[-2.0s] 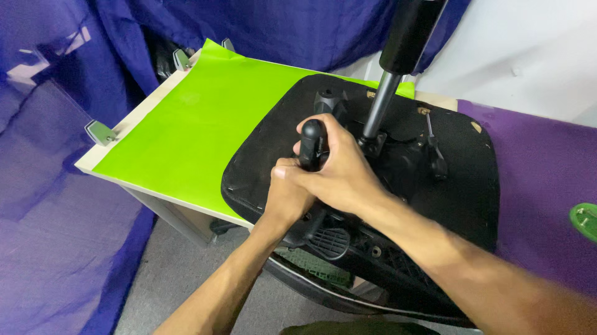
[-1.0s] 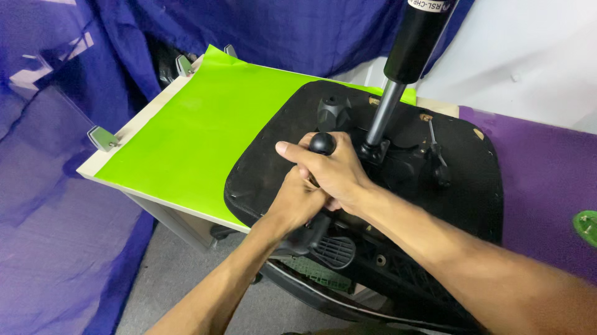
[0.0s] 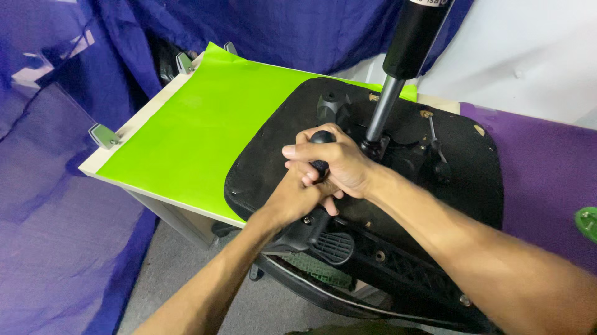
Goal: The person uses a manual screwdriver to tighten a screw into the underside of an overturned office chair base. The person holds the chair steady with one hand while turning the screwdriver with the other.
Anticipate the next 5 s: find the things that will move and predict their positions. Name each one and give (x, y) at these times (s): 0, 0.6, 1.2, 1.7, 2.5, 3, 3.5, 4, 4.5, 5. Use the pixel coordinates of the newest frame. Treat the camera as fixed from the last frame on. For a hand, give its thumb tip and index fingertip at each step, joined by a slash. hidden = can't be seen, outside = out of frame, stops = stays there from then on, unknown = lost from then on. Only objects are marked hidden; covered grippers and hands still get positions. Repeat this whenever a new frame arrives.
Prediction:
left hand: (335, 184)/(335, 184) (334, 188)/(337, 186) (336, 188)/(338, 191) (337, 178)/(331, 162) (337, 177)/(327, 160) (333, 177)/(336, 172) (336, 190)/(341, 186) (336, 171)/(327, 155) (330, 176)/(330, 161) (336, 191)/(341, 193)
right hand: (283, 151)/(310, 166) (284, 154)/(310, 167) (286, 163)/(318, 170) (278, 161)/(305, 161) (281, 150)/(310, 157) (292, 149)/(306, 162) (286, 161)/(317, 161) (279, 155)/(302, 151) (289, 161)/(307, 157) (285, 163)/(313, 170)

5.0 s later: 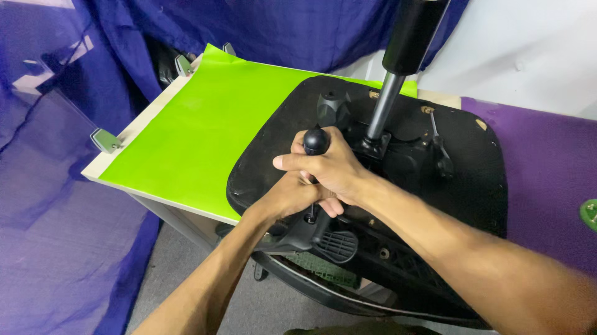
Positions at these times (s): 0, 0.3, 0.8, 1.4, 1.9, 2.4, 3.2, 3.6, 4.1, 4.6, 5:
left hand: (333, 189)/(339, 190) (333, 178)/(335, 179) (336, 190)/(340, 189) (328, 184)/(338, 179) (332, 171)/(323, 152) (332, 185)/(332, 177) (330, 179)/(328, 167) (336, 183)/(337, 183) (327, 172)/(321, 154) (334, 188)/(339, 180) (332, 180)/(334, 166)
right hand: (281, 162)/(309, 168) (279, 158)/(298, 157) (280, 163)/(311, 164) (284, 159)/(311, 166) (273, 148)/(298, 149) (277, 152)/(303, 164) (280, 152)/(300, 159) (281, 161)/(308, 162) (284, 143)/(297, 139) (284, 157)/(311, 165) (285, 158)/(317, 164)

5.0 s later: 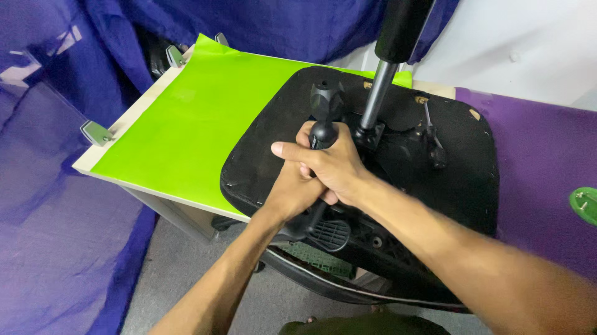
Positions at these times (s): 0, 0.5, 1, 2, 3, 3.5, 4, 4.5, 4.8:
large black-handled screwdriver: (319, 151) (318, 146) (315, 156) (317, 149) (315, 156) (313, 162) (357, 177) (350, 180) (354, 173)
left hand: (330, 175)/(332, 160) (331, 171)/(324, 165) (329, 183)/(333, 180) (329, 173)/(322, 160) (331, 179)/(327, 160) (329, 181)/(330, 153) (301, 210)/(304, 190) (304, 215)/(296, 207) (304, 211)/(297, 207)
right hand: (283, 152)/(315, 159) (281, 147)/(302, 145) (279, 158)/(311, 160) (283, 148)/(301, 139) (281, 162)/(311, 161) (283, 150)/(301, 170) (337, 166)/(342, 171) (328, 167)/(337, 173) (334, 157)/(339, 163)

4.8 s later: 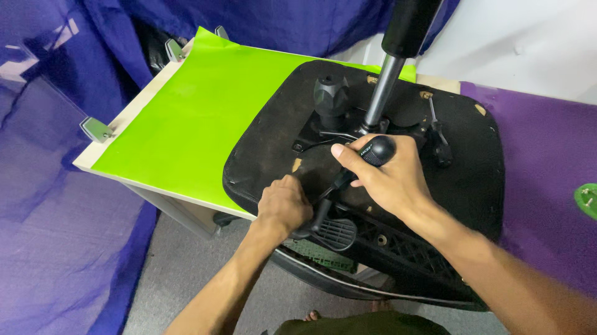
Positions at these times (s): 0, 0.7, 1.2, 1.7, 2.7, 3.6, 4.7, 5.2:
large black-handled screwdriver: (357, 167) (371, 122) (328, 170) (395, 170) (451, 184) (510, 222) (499, 165) (477, 177)
silver armrest screw: (307, 203) (305, 199) (308, 179) (345, 154) (403, 151) (466, 188) hidden hidden
left hand: (306, 206)/(298, 201) (304, 196)/(300, 201) (313, 170)/(317, 177) (344, 151)/(353, 149) (397, 143)/(397, 145) (420, 171)/(418, 167) (435, 182)/(445, 164) (457, 202)/(466, 188)
right hand: (337, 151)/(341, 156) (351, 67)/(356, 92) (314, 182)/(321, 174) (351, 154)/(351, 152) (411, 156)/(407, 153) (471, 192)/(478, 193) (489, 146)/(495, 138) (465, 161)/(482, 150)

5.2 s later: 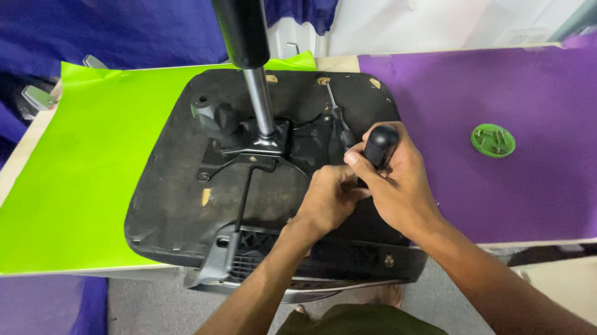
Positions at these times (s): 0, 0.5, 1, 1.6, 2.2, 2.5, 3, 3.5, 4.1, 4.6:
large black-handled screwdriver: (372, 167) (376, 174) (378, 182) (390, 202) (421, 231) (438, 239) (449, 251) (450, 260) (443, 261) (436, 248)
left hand: (365, 193)/(370, 178) (366, 202)/(368, 195) (362, 201)/(363, 201) (375, 222)/(380, 219) (421, 258)/(420, 246) (427, 264)/(413, 262) (440, 274)/(418, 272) (453, 284)/(436, 269) (449, 278)/(434, 264) (438, 268)/(427, 256)
right hand: (353, 157)/(366, 142) (356, 168)/(370, 153) (358, 177)/(364, 169) (372, 199)/(377, 188) (404, 234)/(407, 221) (424, 249)/(425, 232) (436, 267)/(434, 246) (440, 275)/(437, 253) (433, 281)/(431, 256) (438, 275)/(432, 242)

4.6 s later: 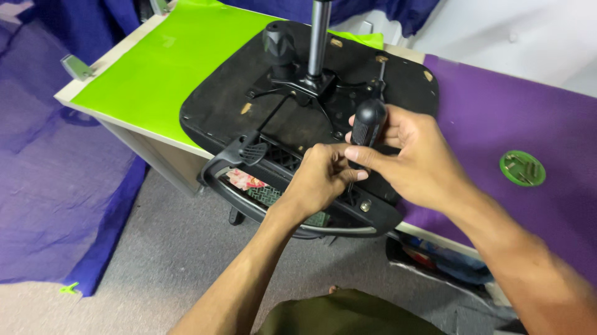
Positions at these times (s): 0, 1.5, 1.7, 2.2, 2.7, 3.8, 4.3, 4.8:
silver armrest screw: (365, 206) (365, 206) (365, 206) (365, 206) (345, 200) (346, 204) (345, 202) hidden
left hand: (364, 174)/(358, 165) (358, 180)/(365, 175) (366, 181)/(364, 179) (372, 167)/(378, 164) (381, 167)/(376, 150) (379, 169)/(382, 170) (374, 166)/(379, 156) (385, 156)/(379, 149)
right hand: (349, 155)/(352, 130) (349, 164)/(367, 142) (350, 165)/(362, 144) (352, 164)/(345, 138) (331, 116)/(352, 152) (333, 129)/(351, 148) (332, 104)/(350, 138) (325, 115)/(350, 133)

